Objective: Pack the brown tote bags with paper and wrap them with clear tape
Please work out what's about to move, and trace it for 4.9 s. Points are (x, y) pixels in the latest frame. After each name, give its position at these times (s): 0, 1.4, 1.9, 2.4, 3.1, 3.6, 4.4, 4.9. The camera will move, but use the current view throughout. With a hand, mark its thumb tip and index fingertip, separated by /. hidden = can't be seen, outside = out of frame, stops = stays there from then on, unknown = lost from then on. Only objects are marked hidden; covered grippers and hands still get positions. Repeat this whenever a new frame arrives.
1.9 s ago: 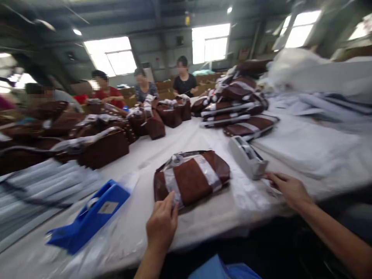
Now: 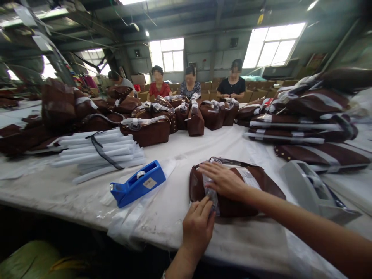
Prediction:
brown tote bag with clear bands: (232, 190) (242, 192) (239, 197) (237, 204) (234, 199) stops
left hand: (211, 212)/(213, 201) (210, 190)/(194, 174) (202, 191)/(196, 193) (201, 201)/(190, 192) (201, 169)/(198, 161) (215, 200)/(215, 185) (217, 197)/(218, 189) (216, 197)/(215, 185)
right hand: (206, 177)/(200, 165) (281, 188)/(276, 173) (279, 181)/(278, 163) (230, 209)/(221, 185) (223, 210)/(214, 186) (228, 202)/(220, 188) (222, 184)/(217, 186) (219, 181)/(218, 186)

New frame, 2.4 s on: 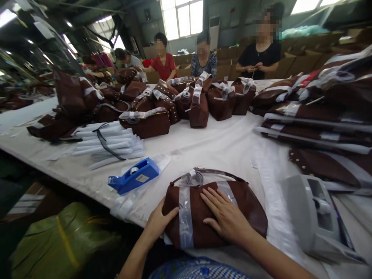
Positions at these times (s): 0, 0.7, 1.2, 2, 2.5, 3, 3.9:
left hand: (178, 206)/(173, 193) (191, 169)/(190, 160) (193, 206)/(196, 191) (193, 205)/(197, 196) (194, 204)/(196, 191) (196, 200)/(195, 186) (193, 203)/(196, 191)
right hand: (204, 218)/(200, 194) (198, 217)/(194, 193) (204, 211)/(201, 195) (204, 191)/(202, 189) (204, 185)/(204, 190) (206, 189)/(206, 185) (244, 211)/(247, 191)

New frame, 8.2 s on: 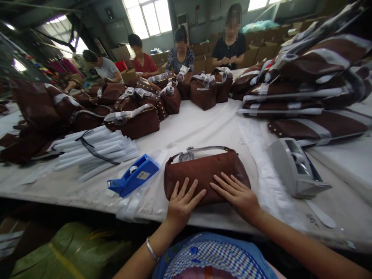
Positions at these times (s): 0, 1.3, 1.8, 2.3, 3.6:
brown studded tote bag: (206, 178) (201, 178) (201, 175) (202, 177) (199, 169)
left hand: (192, 197)/(205, 190) (172, 202)/(180, 200) (171, 198)/(178, 197) (198, 197)/(197, 184) (195, 189)/(182, 171)
right hand: (225, 191)/(212, 184) (212, 194)/(197, 191) (217, 190)/(202, 193) (215, 194)/(203, 195) (193, 182)/(194, 158)

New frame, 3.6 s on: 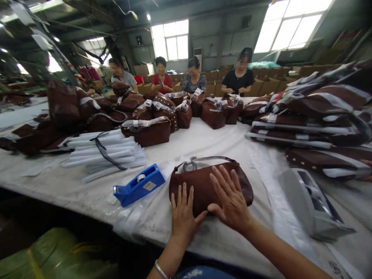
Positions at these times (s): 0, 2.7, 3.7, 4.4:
brown studded tote bag: (209, 188) (224, 171) (218, 191) (215, 193)
left hand: (203, 209)/(192, 187) (211, 217)/(203, 194) (193, 203)/(201, 195) (187, 209)/(194, 209)
right hand: (206, 201)/(209, 175) (229, 179)/(238, 165) (245, 206)/(232, 196) (233, 215)/(223, 199)

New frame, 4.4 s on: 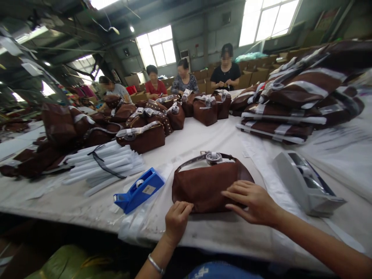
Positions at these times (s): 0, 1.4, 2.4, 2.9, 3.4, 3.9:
brown studded tote bag: (210, 186) (210, 181) (211, 182) (215, 181) (207, 176) (205, 176)
white paper roll: hidden hidden (104, 181) (104, 181) (105, 178) (127, 167)
left hand: (186, 206)/(193, 205) (202, 189)/(198, 176) (212, 187)/(208, 171) (212, 194)/(213, 180) (212, 198)/(213, 190) (209, 197)/(211, 182)
right hand: (228, 204)/(217, 191) (217, 180)/(220, 163) (213, 177)/(208, 165) (222, 200)/(216, 187) (137, 168)/(136, 167) (153, 159)/(153, 156)

